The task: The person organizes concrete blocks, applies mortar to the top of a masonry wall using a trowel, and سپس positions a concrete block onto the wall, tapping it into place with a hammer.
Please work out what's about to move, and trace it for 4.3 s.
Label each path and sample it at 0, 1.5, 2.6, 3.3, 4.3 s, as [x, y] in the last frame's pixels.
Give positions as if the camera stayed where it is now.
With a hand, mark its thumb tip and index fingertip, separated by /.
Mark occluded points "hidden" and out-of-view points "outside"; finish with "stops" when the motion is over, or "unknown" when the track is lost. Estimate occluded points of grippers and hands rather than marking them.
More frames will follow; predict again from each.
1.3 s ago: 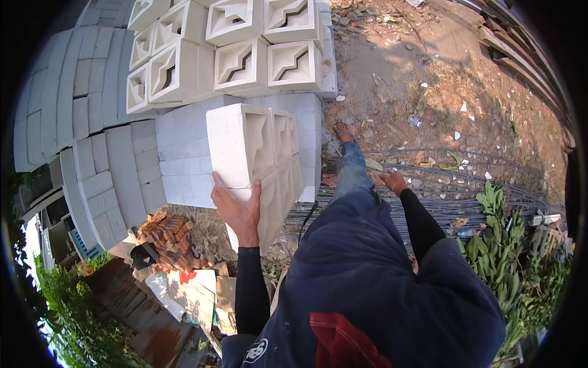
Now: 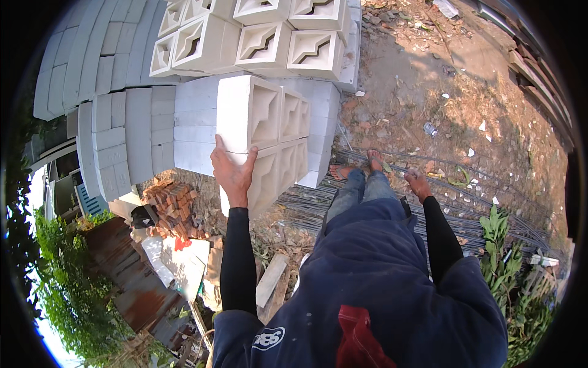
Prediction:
left hand: [256, 148]/[217, 136] [259, 139]/[219, 127] [254, 148]/[215, 136] [265, 156]/[220, 133] [246, 147]/[244, 139]
right hand: [405, 174]/[406, 172] [355, 185]/[361, 180] [299, 163]/[307, 144] [266, 154]/[264, 132] [268, 156]/[266, 140]

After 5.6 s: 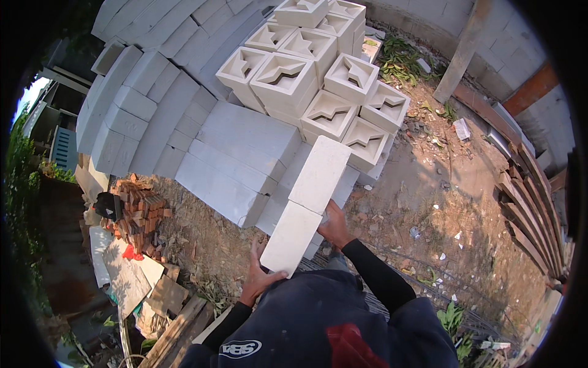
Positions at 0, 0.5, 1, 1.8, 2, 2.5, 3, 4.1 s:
cream patterned concrete vent block: [320, 175] [321, 175] [319, 171] [279, 148] [250, 141] [233, 130] [238, 130] [236, 136]
cream patterned concrete vent block: [290, 239] [293, 238] [293, 236] [265, 210] [245, 199] [230, 177] [233, 174] [219, 172]
left hand: [287, 274]/[258, 240] [301, 279]/[283, 251] [301, 269]/[278, 246] [270, 245]/[248, 224] [253, 227]/[234, 216] [229, 193]/[223, 189] [224, 188]/[222, 187] [222, 192]/[220, 198]
right hand: [311, 218]/[317, 201] [312, 217]/[316, 201] [313, 214]/[315, 199] [282, 190]/[285, 176] [255, 178]/[258, 165] [232, 158]/[241, 147] [229, 156]/[237, 147] [246, 136]/[261, 124]

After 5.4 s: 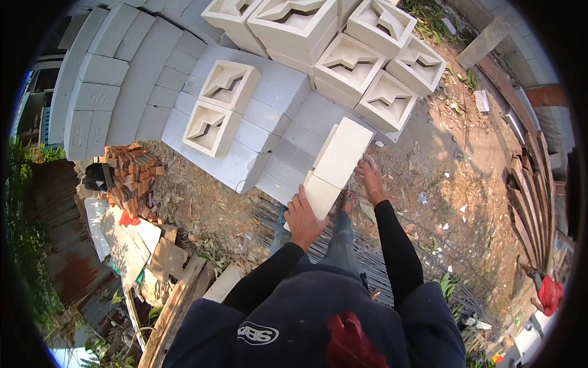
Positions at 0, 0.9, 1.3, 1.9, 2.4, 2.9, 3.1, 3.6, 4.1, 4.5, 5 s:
cream patterned concrete vent block: [344, 152] [331, 154] [329, 156] [341, 157] [349, 152] [297, 104] [265, 81] [251, 65] [250, 65] [215, 76] [215, 76]
cream patterned concrete vent block: [315, 200] [309, 200] [308, 201] [309, 197] [251, 216] [219, 247] [221, 257] [222, 270] [192, 245] [173, 193] [193, 155]
left hand: [325, 217]/[300, 186] [318, 218]/[294, 185] [317, 220]/[292, 186] [314, 222]/[291, 185] [256, 246]/[222, 212] [230, 268]/[199, 251] [235, 273]/[206, 261] [236, 282]/[206, 273] [199, 261]/[176, 242] [166, 204]/[160, 182] [176, 151]/[182, 139]
right hand: [361, 161]/[361, 155] [348, 160]/[353, 148] [346, 151]/[345, 145] [352, 154]/[348, 147] [357, 151]/[350, 146] [297, 95]/[305, 88] [260, 69]/[274, 59] [241, 66]/[245, 62] [238, 70]/[240, 65] [211, 149]/[229, 149] [211, 165]/[221, 161]

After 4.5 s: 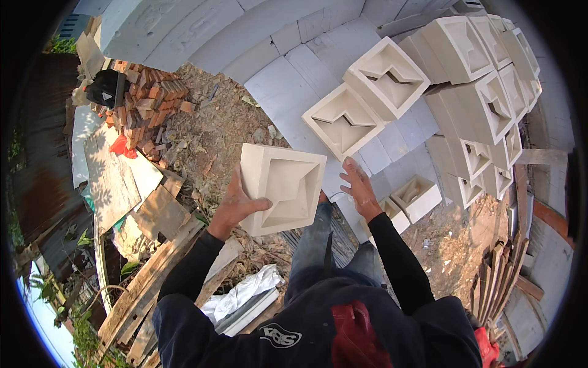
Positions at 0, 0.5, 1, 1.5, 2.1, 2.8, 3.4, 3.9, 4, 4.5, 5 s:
cream patterned concrete vent block: [282, 189] [317, 147] [340, 123] [339, 119] [324, 113] [324, 113] [324, 113] [324, 113] [324, 113] hidden hidden
cream patterned concrete vent block: [416, 198] [416, 198] [416, 198] [416, 198] [416, 198] [419, 198] [416, 182] stops
cream patterned concrete vent block: [393, 217] [393, 217] [393, 217] [393, 217] [393, 217] [391, 222] [385, 210] [385, 206] [385, 206] [385, 206] hidden
left hand: [271, 204]/[249, 158] [309, 136]/[300, 113] [331, 102]/[321, 102] [329, 95]/[318, 95] [343, 210]/[334, 195] [381, 239]/[384, 212] [365, 227]/[376, 203] [357, 220]/[362, 188] [348, 215]/[347, 184] [396, 235]/[403, 207] [412, 260]/[415, 236]
right hand: [350, 156]/[349, 157] [331, 168]/[334, 164] [351, 144]/[366, 140] [352, 140]/[368, 139] [384, 230]/[384, 232] [401, 190]/[428, 201] [398, 177]/[426, 187] [405, 200]/[426, 207] [399, 224]/[412, 228] [402, 293]/[393, 295] [385, 306]/[372, 299]

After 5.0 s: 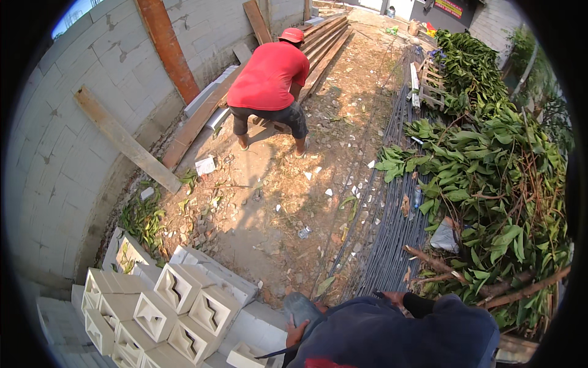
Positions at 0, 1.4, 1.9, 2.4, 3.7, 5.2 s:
left hand: [304, 321]/[285, 315] [310, 147]/[298, 150] [344, 84]/[344, 91] [352, 59]/[344, 63] [354, 39]/[349, 41] [366, 20]/[362, 23]
right hand: [372, 291]/[373, 300] [400, 146]/[395, 156] [392, 158]/[388, 160] [386, 110]/[384, 114] [386, 58]/[386, 61] [382, 20]/[382, 21]

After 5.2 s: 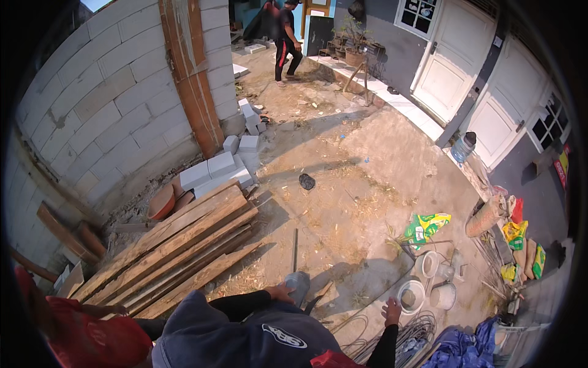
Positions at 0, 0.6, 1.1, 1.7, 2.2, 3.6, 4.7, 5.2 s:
left hand: [293, 305]/[292, 290] [333, 212]/[334, 216] [302, 206]/[301, 208] [313, 192]/[310, 194] [299, 114]/[295, 114] [262, 64]/[256, 70] [239, 45]/[237, 48] [234, 43]/[232, 50]
right hand: [387, 299]/[386, 298] [377, 279]/[376, 283] [403, 213]/[403, 216] [369, 132]/[369, 135] [357, 130]/[358, 134] [303, 73]/[304, 77] [277, 53]/[279, 56] [255, 32]/[256, 33]

